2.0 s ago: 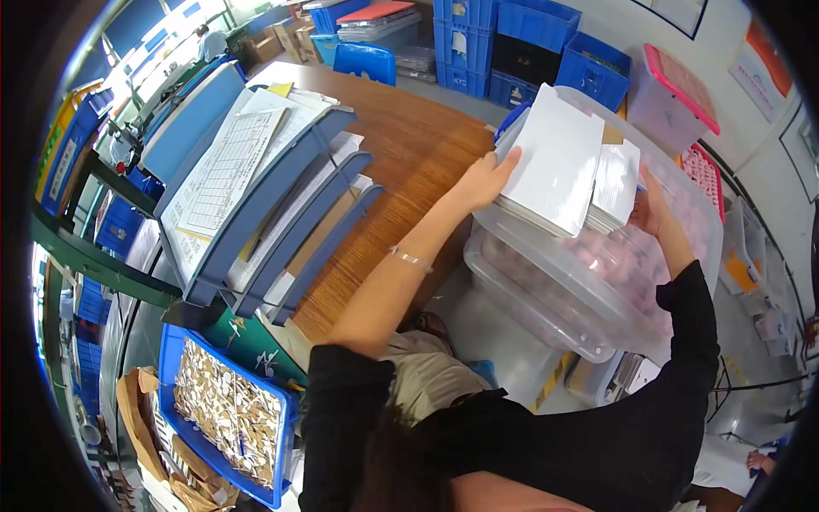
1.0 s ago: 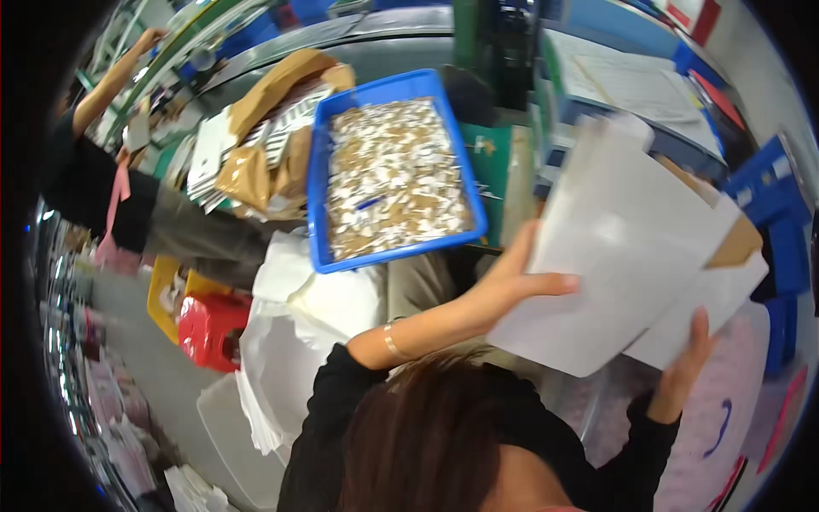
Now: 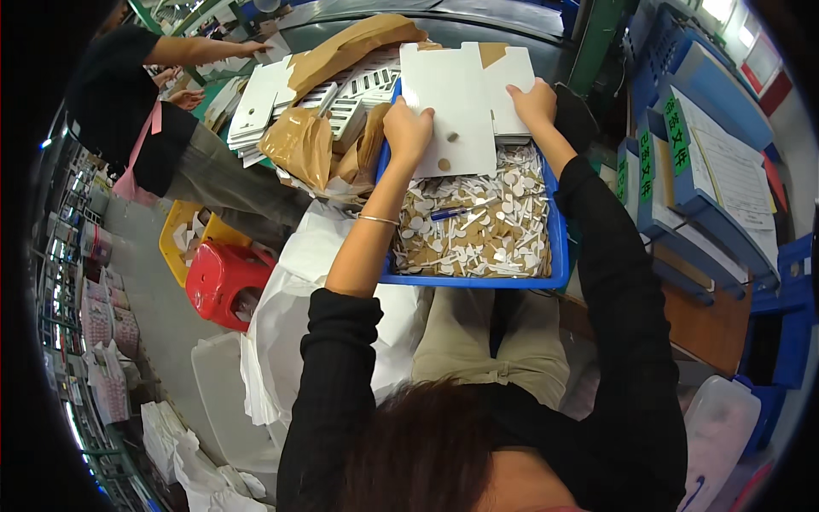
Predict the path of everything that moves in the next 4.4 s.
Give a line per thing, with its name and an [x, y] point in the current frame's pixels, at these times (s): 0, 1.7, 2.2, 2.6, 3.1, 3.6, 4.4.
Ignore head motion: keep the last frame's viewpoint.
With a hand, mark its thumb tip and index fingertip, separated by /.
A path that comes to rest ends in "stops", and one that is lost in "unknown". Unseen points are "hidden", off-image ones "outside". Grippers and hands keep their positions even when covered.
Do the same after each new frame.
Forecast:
blue-handled screwdriver: [447, 214] [466, 251] [634, 306] [575, 321] [575, 327] [547, 315] [604, 391]
thin bunch of white cardboard blanks: hidden [297, 213] [479, 183] [490, 170] [494, 178] [498, 183] [711, 146]
left hand: [428, 113]/[408, 106] [281, 279]/[264, 270] [435, 193]/[425, 192] [460, 186]/[443, 189] [468, 194]/[452, 198] [462, 193]/[446, 193] [664, 92]/[646, 104]
right hand: [507, 89]/[528, 90] [480, 239]/[473, 235] [657, 290]/[628, 291] [560, 280]/[560, 299] [551, 280]/[549, 296] [542, 288]/[533, 295] [585, 359]/[582, 371]

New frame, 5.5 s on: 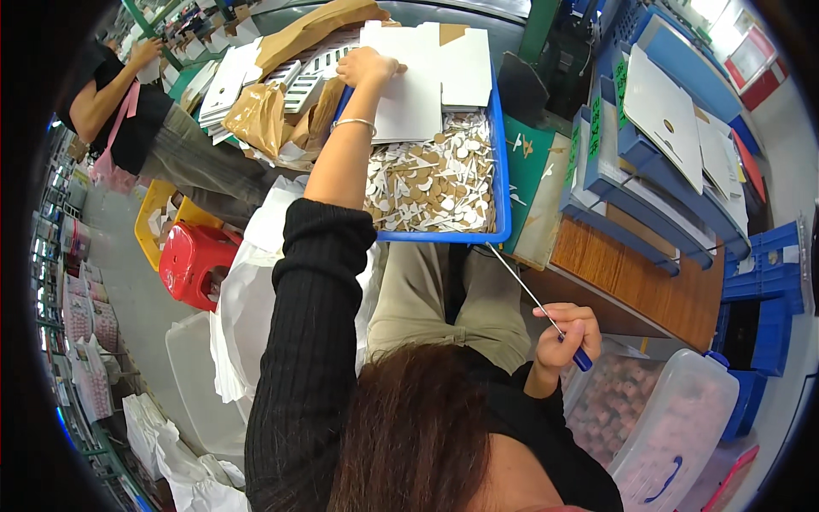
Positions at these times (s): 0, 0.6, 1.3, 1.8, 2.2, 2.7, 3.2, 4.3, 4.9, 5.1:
blue-handled screwdriver: [577, 355] [583, 333] [549, 189] [552, 185] [640, 228] [489, 243] [517, 280] [484, 258] [483, 225] [450, 206]
thin bunch of white cardboard blanks: hidden [418, 69] [433, 146] [442, 148] [439, 133] [439, 138] [436, 141] [432, 137] [408, 126] [406, 121]
left hand: [399, 69]/[360, 65] [399, 60]/[360, 53] [377, 177]/[361, 148] [384, 177]/[367, 152] [409, 171]/[391, 158] [414, 173]/[395, 164] [410, 173]/[392, 165] [409, 172]/[391, 163] [396, 169]/[374, 156] [393, 168]/[369, 156]
right hand: [575, 322]/[559, 330] [589, 298]/[565, 297] [523, 166]/[531, 164] [531, 163]/[538, 166] [605, 170]/[588, 175] [477, 210]/[472, 226] [500, 241]/[491, 259] [474, 228]/[469, 239] [468, 203]/[460, 187] [443, 183]/[435, 171]

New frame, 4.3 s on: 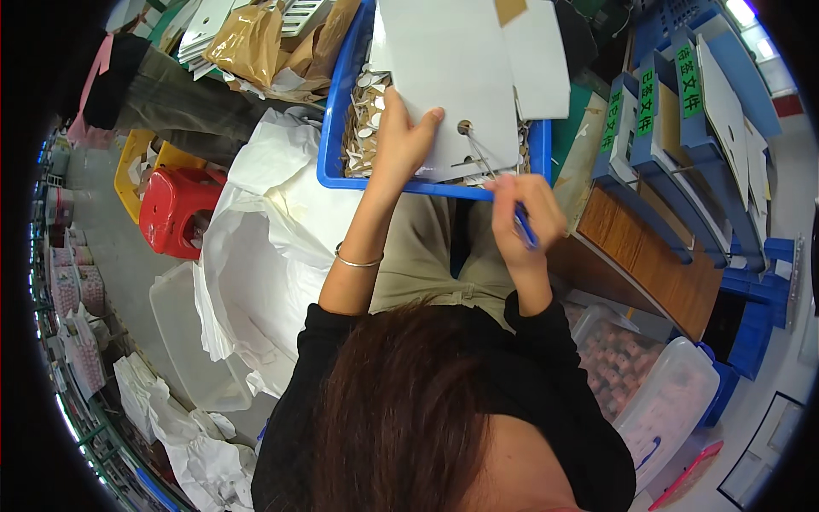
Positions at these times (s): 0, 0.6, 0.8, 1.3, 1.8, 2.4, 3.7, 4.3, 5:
blue-handled screwdriver: [523, 227] [531, 191] [494, 161] [511, 209] [505, 223] [499, 219] [569, 222] [592, 158] [660, 240]
thin bunch of white cardboard blanks: [467, 74] [449, 57] [451, 50] [474, 39] [733, 129] [728, 121] stops
thin bunch of white cardboard blanks: hidden hidden hidden hidden hidden hidden outside [491, 90] [476, 74]
left hand: [433, 111]/[411, 98] [426, 107]/[398, 88] [424, 106]/[394, 88] [411, 63]/[401, 47] [726, 80]/[702, 50] outside outside [426, 123]/[390, 79] [444, 96]/[417, 90]
right hand: [515, 190]/[509, 202] [513, 161]/[511, 141] [487, 132]/[482, 117] [503, 195]/[501, 185] [497, 205]/[499, 197] [491, 203]/[500, 188] [552, 193]/[562, 157] [574, 135]/[586, 122] [627, 185]/[618, 198]

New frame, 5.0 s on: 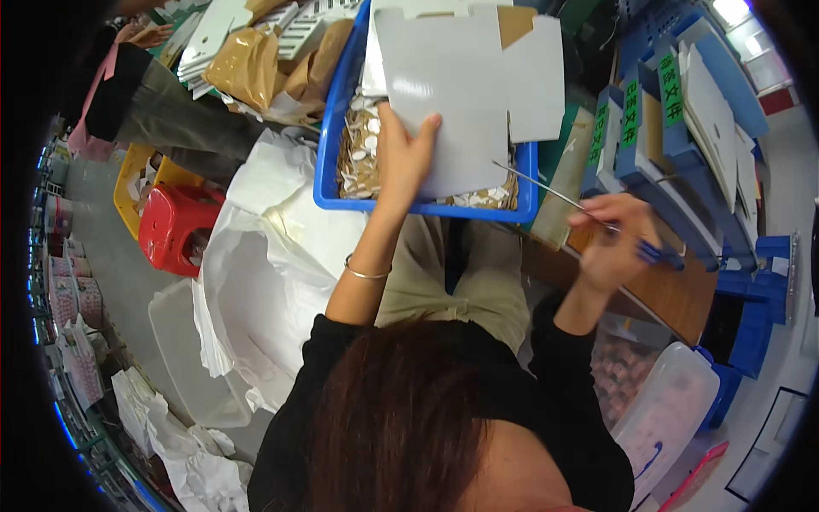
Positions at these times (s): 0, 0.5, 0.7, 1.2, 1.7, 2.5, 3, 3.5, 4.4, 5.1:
blue-handled screwdriver: [644, 248] [525, 261] [549, 237] [538, 232] [565, 282] [546, 286] [516, 290] [506, 284] [518, 282] [571, 298]
thin bunch of white cardboard blanks: [463, 96] [458, 109] [457, 107] [454, 104] [459, 107] [457, 103] [524, 40] [726, 133] [720, 128] [720, 128]
left hand: [434, 118]/[408, 112] [431, 118]/[403, 119] [427, 118]/[400, 121] [428, 118]/[399, 122] [427, 116]/[402, 118] [426, 110]/[396, 107] [426, 27]/[421, 32] [715, 97]/[692, 77] [409, 22]/[375, 26] [428, 18]/[377, 1]
right hand: [609, 197]/[601, 211] [513, 203]/[512, 230] [515, 201]/[516, 226] [500, 193]/[506, 213] [536, 227]/[536, 254] [528, 235]/[525, 257] [502, 257]/[505, 263] [491, 256]/[500, 254] [502, 250]/[511, 258] [559, 257]/[547, 241]

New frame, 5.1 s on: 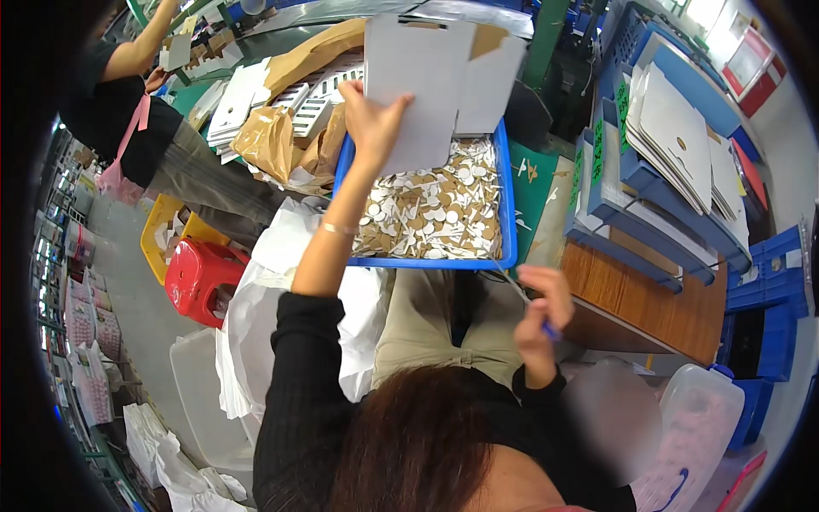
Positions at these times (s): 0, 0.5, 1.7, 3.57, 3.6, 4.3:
blue-handled screwdriver: [548, 328] [575, 223] [528, 292] hidden hidden [461, 244]
thin bunch of white cardboard blanks: [433, 87] [476, 181] [449, 175] [483, 176] [487, 181] [450, 95]
left hand: [409, 99]/[368, 87] [423, 210]/[394, 176] [423, 183]/[406, 187] [422, 173]/[424, 177] [423, 175]/[427, 179] [368, 71]/[387, 74]
right hand: [530, 291]/[521, 279] [552, 210]/[577, 165] [500, 251]/[501, 275] [497, 233]/[491, 217] [493, 233]/[488, 217] [478, 239]/[471, 215]

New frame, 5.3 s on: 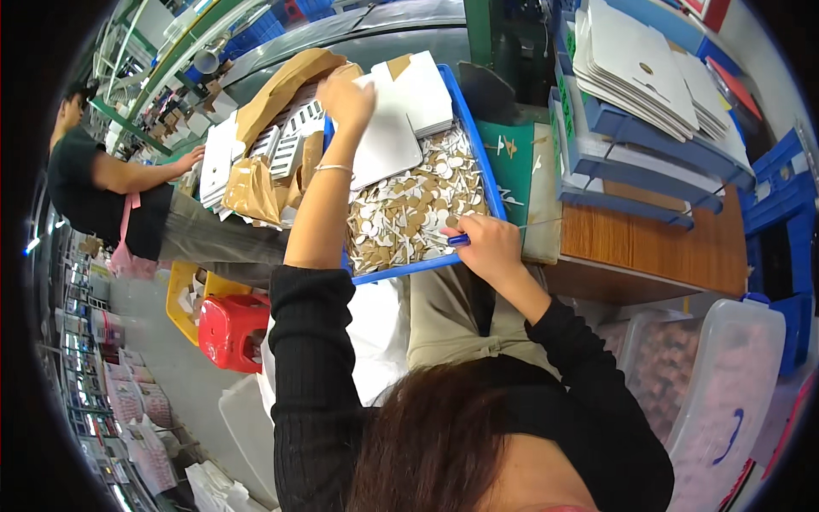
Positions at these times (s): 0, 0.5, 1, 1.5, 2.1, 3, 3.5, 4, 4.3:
blue-handled screwdriver: [458, 239] [460, 240] [486, 210] [532, 176] [553, 267] [524, 293] [559, 320] hidden hidden
thin bunch of white cardboard blanks: hidden hidden [371, 102] [428, 170] [422, 167] [425, 170] [399, 166] [432, 156] [424, 161]
left hand: [374, 77]/[343, 73] [358, 112]/[330, 116] [344, 114]/[313, 108] [391, 204]/[360, 181] [397, 185]/[384, 183] [399, 187]/[388, 194] [369, 184]/[367, 188] [375, 180]/[388, 179] [382, 188]/[399, 189]
right hand: [461, 232]/[463, 233] [455, 227]/[468, 233] [478, 202]/[492, 160] [510, 170]/[535, 140] [528, 237]/[517, 242] [495, 267]/[489, 272] [535, 295]/[526, 286] [462, 217]/[453, 199] [439, 224]/[435, 209]

